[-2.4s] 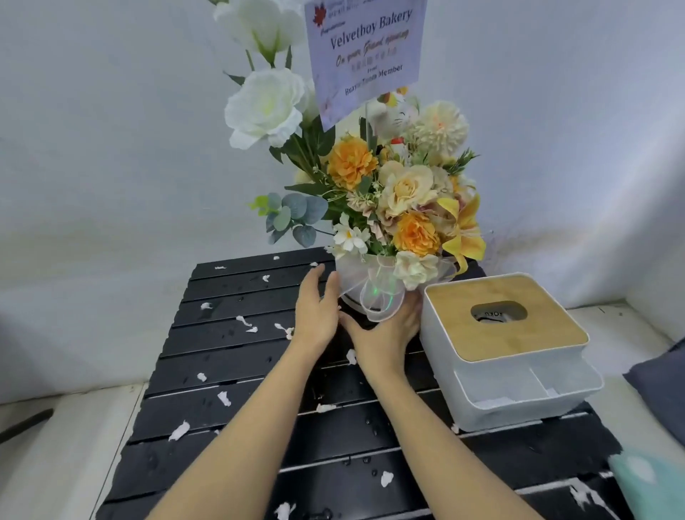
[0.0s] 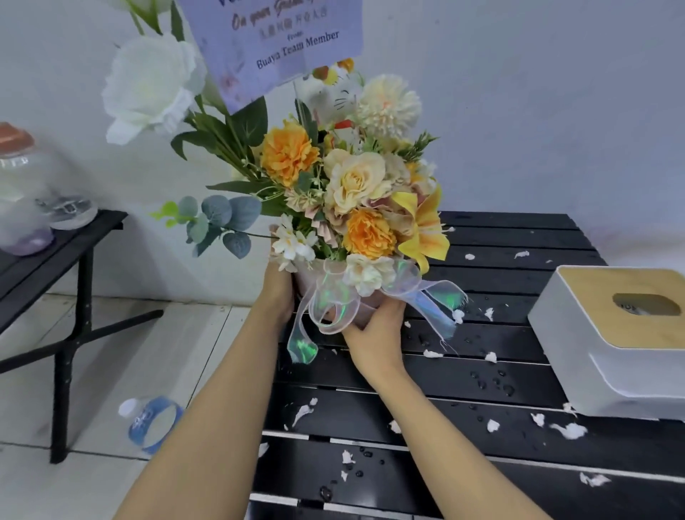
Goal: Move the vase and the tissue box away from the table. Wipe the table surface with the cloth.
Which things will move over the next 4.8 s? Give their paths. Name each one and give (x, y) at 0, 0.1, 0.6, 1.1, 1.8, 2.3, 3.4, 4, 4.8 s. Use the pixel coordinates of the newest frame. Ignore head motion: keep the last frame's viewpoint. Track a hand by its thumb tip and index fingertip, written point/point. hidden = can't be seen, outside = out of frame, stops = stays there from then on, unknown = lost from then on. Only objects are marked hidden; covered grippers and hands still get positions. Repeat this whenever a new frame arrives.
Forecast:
white tissue box with wooden lid: (621, 335) (621, 335) (621, 335) (621, 335) (606, 334) (376, 393) (304, 382) stops
mint green polka-dot cloth: outside outside outside outside outside outside outside outside (523, 357)
left hand: (289, 258)/(301, 257) (283, 246)/(310, 250) (370, 331)/(355, 311) (606, 335)/(548, 314) (594, 326)/(559, 312) (328, 397)/(342, 406) (397, 468)/(381, 419) outside (618, 364)/(598, 363)
right hand: (332, 309)/(367, 283) (336, 321)/(374, 289) (449, 397)/(465, 355) outside outside (465, 444)/(450, 414) outside/(661, 503) outside outside

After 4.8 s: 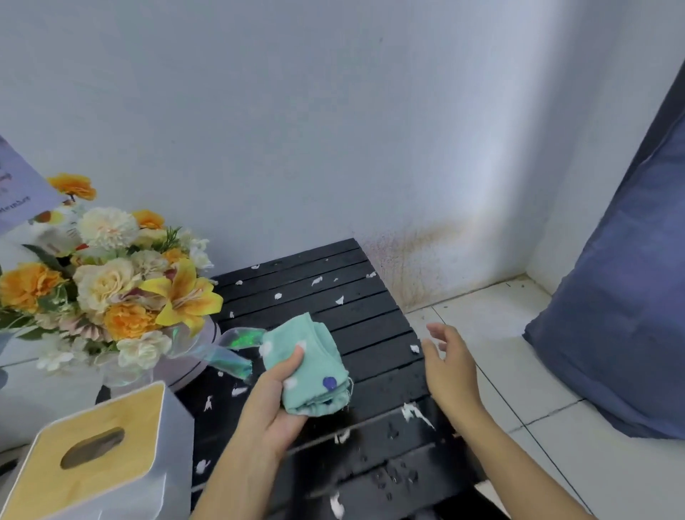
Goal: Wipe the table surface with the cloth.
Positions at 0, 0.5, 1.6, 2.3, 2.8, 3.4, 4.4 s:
mint green polka-dot cloth: (307, 365) (310, 245) (332, 256) (335, 248) (337, 258) (304, 249) (339, 258)
left hand: (308, 353)/(323, 353) (308, 241)/(310, 239) (337, 255)/(332, 248) (337, 245)/(336, 239) (339, 254)/(336, 253) (307, 246)/(306, 249) (339, 258)/(336, 254)
right hand: (426, 338)/(424, 325) (380, 286)/(377, 268) (382, 284)/(377, 270) stops

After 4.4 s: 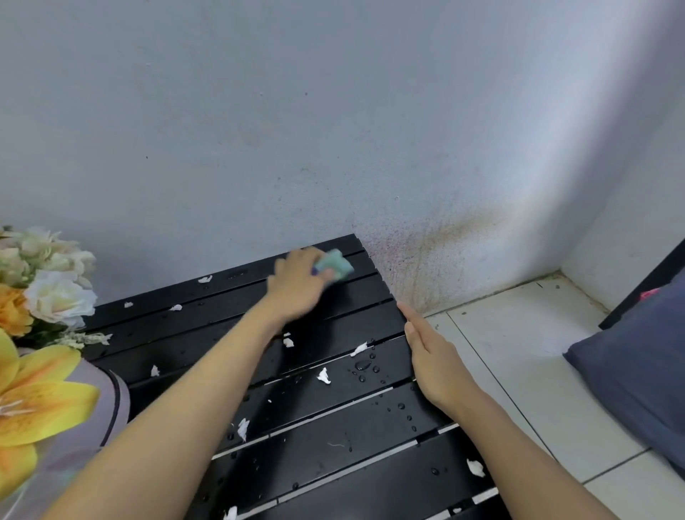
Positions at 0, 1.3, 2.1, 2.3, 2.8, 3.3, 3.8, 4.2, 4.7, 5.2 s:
mint green polka-dot cloth: (332, 266) (303, 267) (366, 311) (292, 285) (290, 307) (321, 319) (341, 318) (409, 384) (404, 370) (402, 384)
left hand: (333, 271)/(327, 263) (301, 274)/(296, 256) (362, 317)/(373, 306) (287, 295)/(283, 278) (283, 311)/(280, 294) (314, 324)/(326, 318) (332, 322)/(342, 321) (403, 395)/(415, 366) (398, 381)/(408, 346) (395, 395)/(401, 360)
right hand: (410, 321)/(396, 298) (410, 320)/(395, 298) (409, 321)/(396, 299) (409, 321)/(396, 300) (410, 320)/(396, 301) (425, 352)/(408, 324) (430, 363)/(415, 333) (427, 361)/(414, 332) (430, 359)/(415, 334) outside/(529, 513)

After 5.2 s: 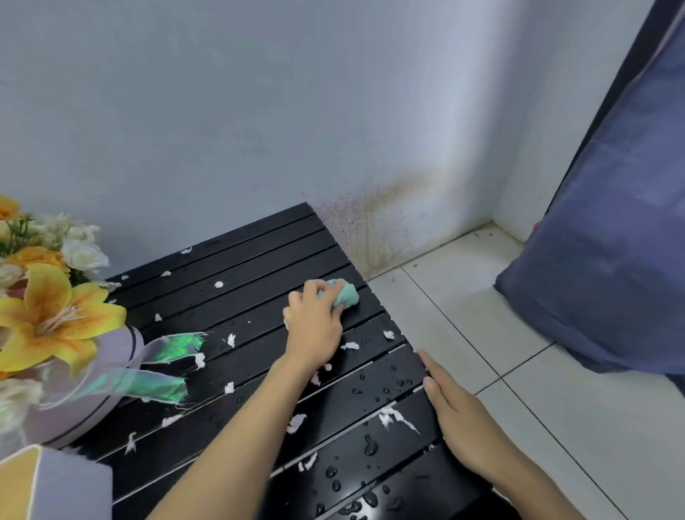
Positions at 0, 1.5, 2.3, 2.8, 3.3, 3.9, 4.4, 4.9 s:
mint green polka-dot cloth: (340, 294) (265, 377) (299, 467) (310, 443) (291, 444) (354, 440) (387, 378) (391, 387)
left hand: (335, 301)/(339, 279) (262, 389)/(250, 366) (316, 498)/(284, 466) (310, 458)/(295, 430) (290, 459)/(298, 454) (349, 454)/(332, 422) (383, 389)/(377, 357) (386, 397)/(386, 375)
right hand: (426, 375)/(414, 345) (427, 365)/(410, 341) (444, 403)/(426, 377) (441, 403)/(427, 376) (439, 402)/(425, 375) (452, 415)/(433, 389) (448, 409)/(433, 382) (448, 410)/(433, 382)

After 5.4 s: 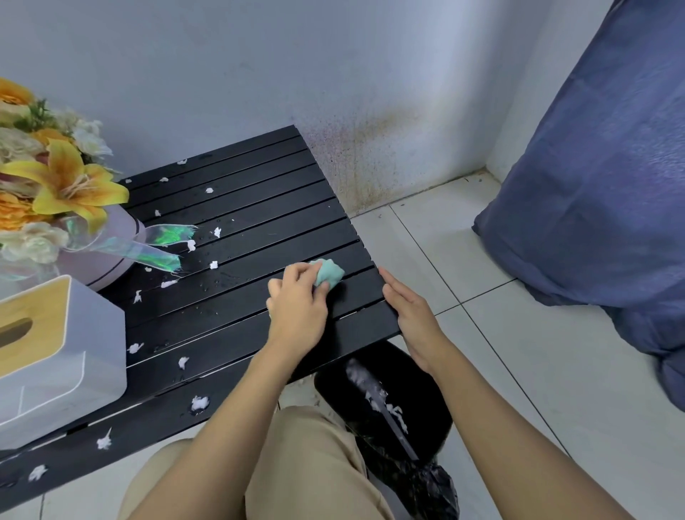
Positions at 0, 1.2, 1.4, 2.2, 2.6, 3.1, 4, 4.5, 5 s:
mint green polka-dot cloth: (326, 273) (330, 261) (369, 285) (290, 345) (260, 302) (223, 227) (157, 154) (193, 156) (199, 154)
left hand: (322, 281)/(321, 264) (327, 268)/(325, 252) (363, 295)/(368, 273) (276, 316)/(305, 304) (251, 281)/(243, 272) (214, 203)/(220, 206) (157, 164)/(160, 167) (188, 160)/(191, 155) (190, 162)/(196, 159)
right hand: (380, 290)/(374, 273) (381, 288)/(373, 271) (383, 290)/(374, 273) (293, 289)/(269, 303) (263, 265)/(253, 267) (230, 157)/(219, 187) (263, 184)/(274, 166) stops

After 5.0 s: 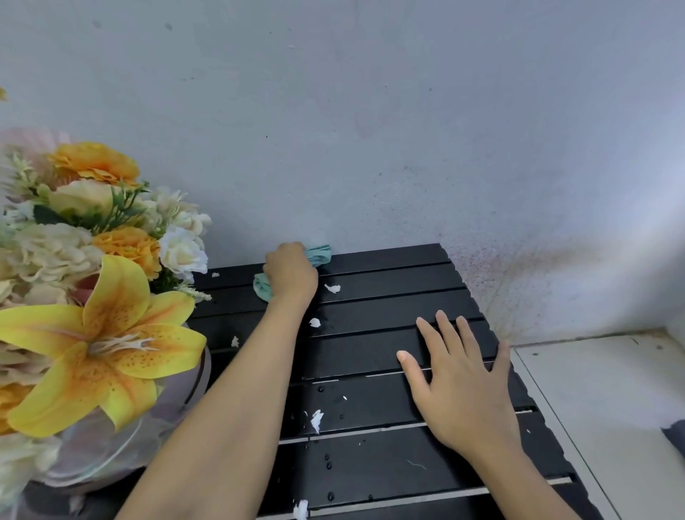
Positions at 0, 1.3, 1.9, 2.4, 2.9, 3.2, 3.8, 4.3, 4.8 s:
mint green polka-dot cloth: (310, 259) (396, 261) (426, 301) (375, 313) (363, 317) (298, 280) (321, 286) (354, 294) (385, 286)
left hand: (297, 268)/(304, 264) (373, 255)/(393, 255) (414, 306)/(431, 316) (355, 333)/(368, 320) (342, 338)/(341, 311) (285, 298)/(290, 286) (305, 307)/(306, 287) (339, 303)/(351, 300) (372, 301)/(380, 306)
right hand: (409, 351)/(421, 313) (409, 352)/(422, 316) (407, 348)/(453, 304) (411, 361)/(444, 319) (462, 419)/(488, 372) (464, 422)/(487, 372) (467, 421)/(488, 373) (465, 415)/(488, 372) (569, 501)/(564, 446)

